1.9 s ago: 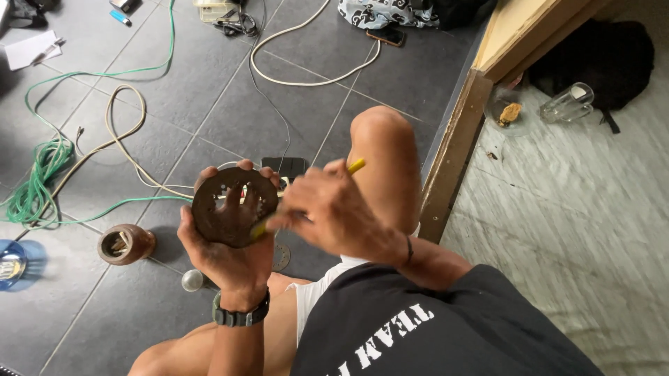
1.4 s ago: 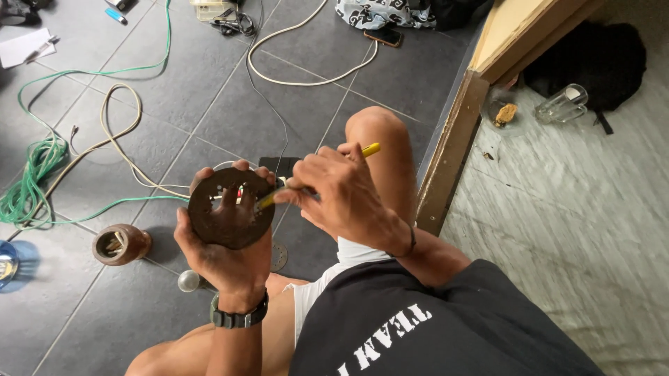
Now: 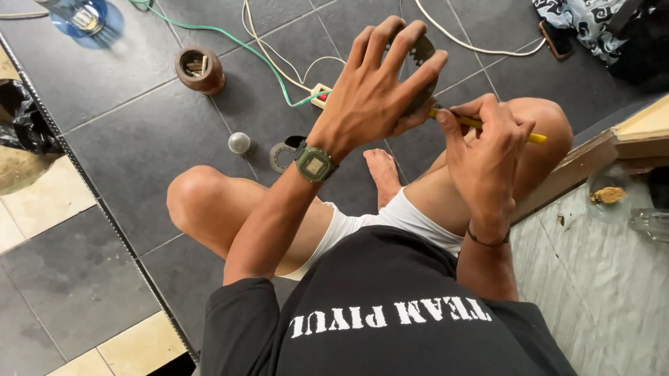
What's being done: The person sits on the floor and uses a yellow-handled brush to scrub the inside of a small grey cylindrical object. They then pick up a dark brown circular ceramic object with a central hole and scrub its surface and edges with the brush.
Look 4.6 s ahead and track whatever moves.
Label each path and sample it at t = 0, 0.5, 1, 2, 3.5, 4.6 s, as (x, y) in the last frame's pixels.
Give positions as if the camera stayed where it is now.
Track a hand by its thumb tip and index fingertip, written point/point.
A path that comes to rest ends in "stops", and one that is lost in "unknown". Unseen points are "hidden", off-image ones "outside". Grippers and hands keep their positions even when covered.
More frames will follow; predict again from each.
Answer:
yellow-handled brush: (487, 125) (456, 126) (466, 123) (492, 106) (484, 104) (487, 104)
left hand: (425, 86)/(439, 55) (376, 34)/(422, 22) (386, 48)/(430, 33) (384, 42)/(425, 26) (377, 44)/(420, 23) (372, 47)/(414, 27)
right hand: (436, 110)/(457, 121) (417, 124)/(436, 128) (422, 117)/(437, 126) (445, 101)/(454, 113) (439, 99)/(449, 114) (438, 98)/(449, 113)

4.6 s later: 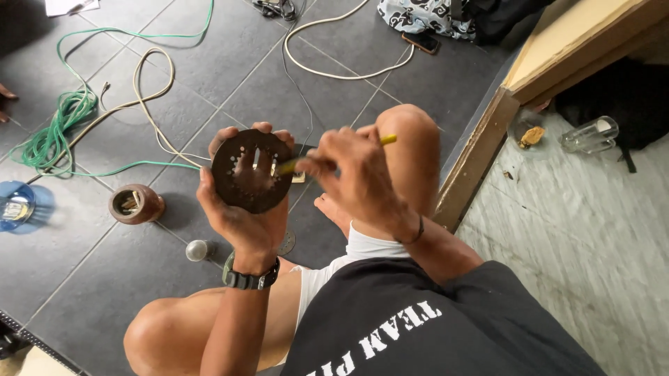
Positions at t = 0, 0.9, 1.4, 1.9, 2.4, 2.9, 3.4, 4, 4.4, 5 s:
yellow-handled brush: (337, 154) (314, 192) (344, 149) (338, 162) (318, 192) (338, 159) (339, 163) (332, 164) (337, 153) (312, 197)
right hand: (294, 169)/(315, 171) (276, 203)/(297, 199) (298, 169)/(320, 171) (291, 178)/(317, 177) (279, 205)/(303, 200) (293, 178)/(314, 178) (293, 180)/(315, 179) (288, 183)/(311, 184) (290, 173)/(315, 170) (272, 214)/(297, 208)

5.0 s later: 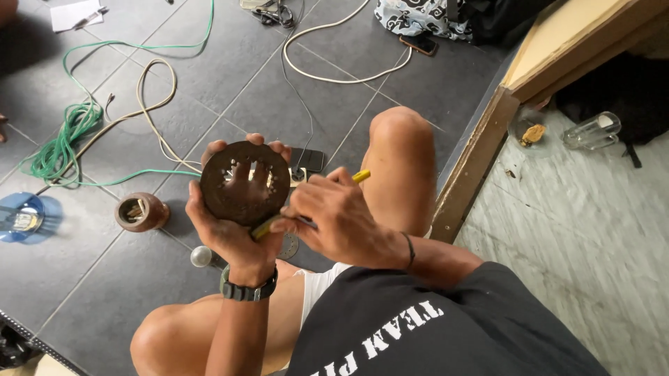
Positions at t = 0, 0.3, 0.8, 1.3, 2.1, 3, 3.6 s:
yellow-handled brush: (310, 204) (319, 178) (308, 199) (322, 165) (334, 161) (318, 191) (333, 170)
right hand: (271, 222)/(296, 215) (274, 195)/(302, 192) (268, 216)/(292, 209) (274, 188)/(302, 184) (288, 179)/(314, 176) (275, 207)/(301, 200) (285, 191)/(309, 187)

